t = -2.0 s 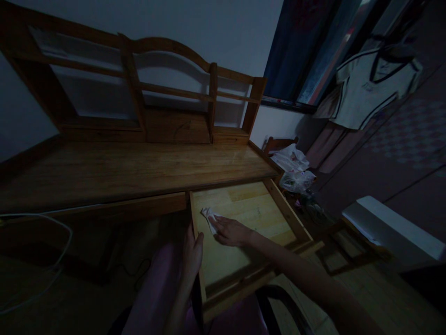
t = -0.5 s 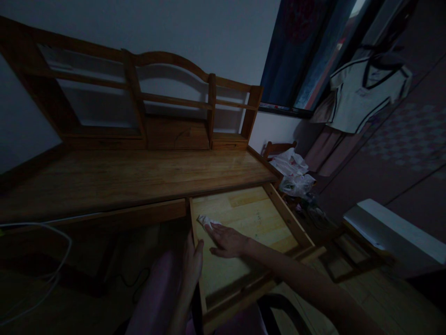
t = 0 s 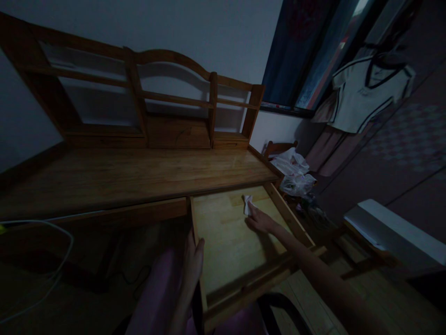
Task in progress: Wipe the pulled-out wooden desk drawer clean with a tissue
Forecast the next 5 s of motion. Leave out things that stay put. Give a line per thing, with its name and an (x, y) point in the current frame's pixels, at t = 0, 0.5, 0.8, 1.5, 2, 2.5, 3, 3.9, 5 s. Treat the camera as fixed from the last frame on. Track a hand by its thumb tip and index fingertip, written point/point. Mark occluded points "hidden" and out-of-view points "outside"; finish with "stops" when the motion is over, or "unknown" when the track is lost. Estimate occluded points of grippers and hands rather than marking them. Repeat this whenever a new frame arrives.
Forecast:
white tissue: (247, 205) (255, 212) (233, 213) (211, 221) (260, 202) (262, 215) (249, 234) (236, 249) (240, 259)
left hand: (200, 237)/(194, 228) (200, 237)/(194, 227) (201, 237)/(195, 227) (201, 237)/(194, 227) (201, 237)/(195, 227) (201, 237)/(195, 227) (201, 238)/(195, 227) (201, 236)/(190, 224) (237, 250)/(241, 245)
right hand: (249, 220)/(251, 202) (254, 225)/(258, 209) (231, 231)/(235, 210) (217, 243)/(215, 218) (258, 212)/(263, 200) (261, 224)/(263, 213) (252, 231)/(250, 230) (250, 233)/(242, 238) (242, 247)/(236, 256)

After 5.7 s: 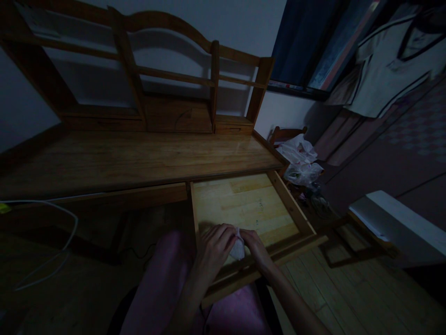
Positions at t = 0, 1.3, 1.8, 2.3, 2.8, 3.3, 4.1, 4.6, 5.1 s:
white tissue: (238, 246) (236, 242) (236, 241) (235, 238) (235, 234) (231, 221) stops
right hand: (240, 234)/(236, 241) (238, 233)/(238, 231) (239, 234)/(239, 234) (240, 232)/(240, 234) (241, 230)/(241, 232) stops

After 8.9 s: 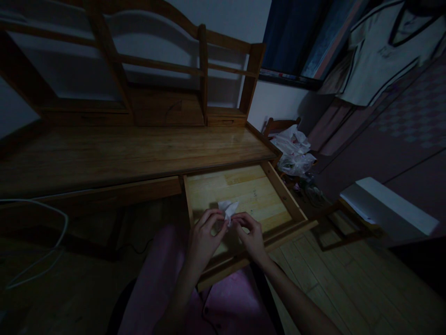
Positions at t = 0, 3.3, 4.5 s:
white tissue: (228, 210) hidden (229, 189)
left hand: (226, 222)/(226, 221) (202, 213)/(206, 214) (202, 213)/(207, 214)

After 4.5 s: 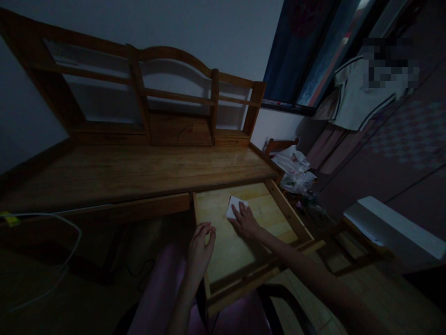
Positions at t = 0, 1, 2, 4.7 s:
white tissue: (236, 207) (232, 209) (209, 216) hidden
right hand: (232, 220)/(234, 205) (237, 217)/(232, 207) (220, 226)/(209, 216) unknown

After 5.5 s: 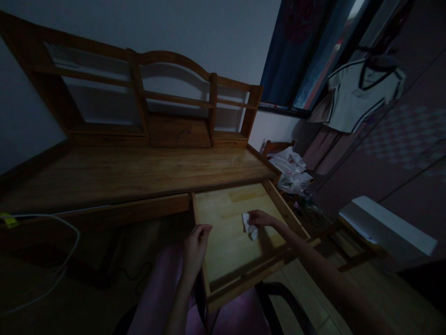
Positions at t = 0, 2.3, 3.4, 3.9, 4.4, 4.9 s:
white tissue: (249, 225) (289, 240) (250, 252) (240, 258) (232, 263) (224, 265)
right hand: (250, 223)/(250, 222) (284, 242)/(280, 239) (253, 253)/(244, 242) (241, 259)/(235, 250) (231, 261)/(227, 251) (225, 266)/(224, 259)

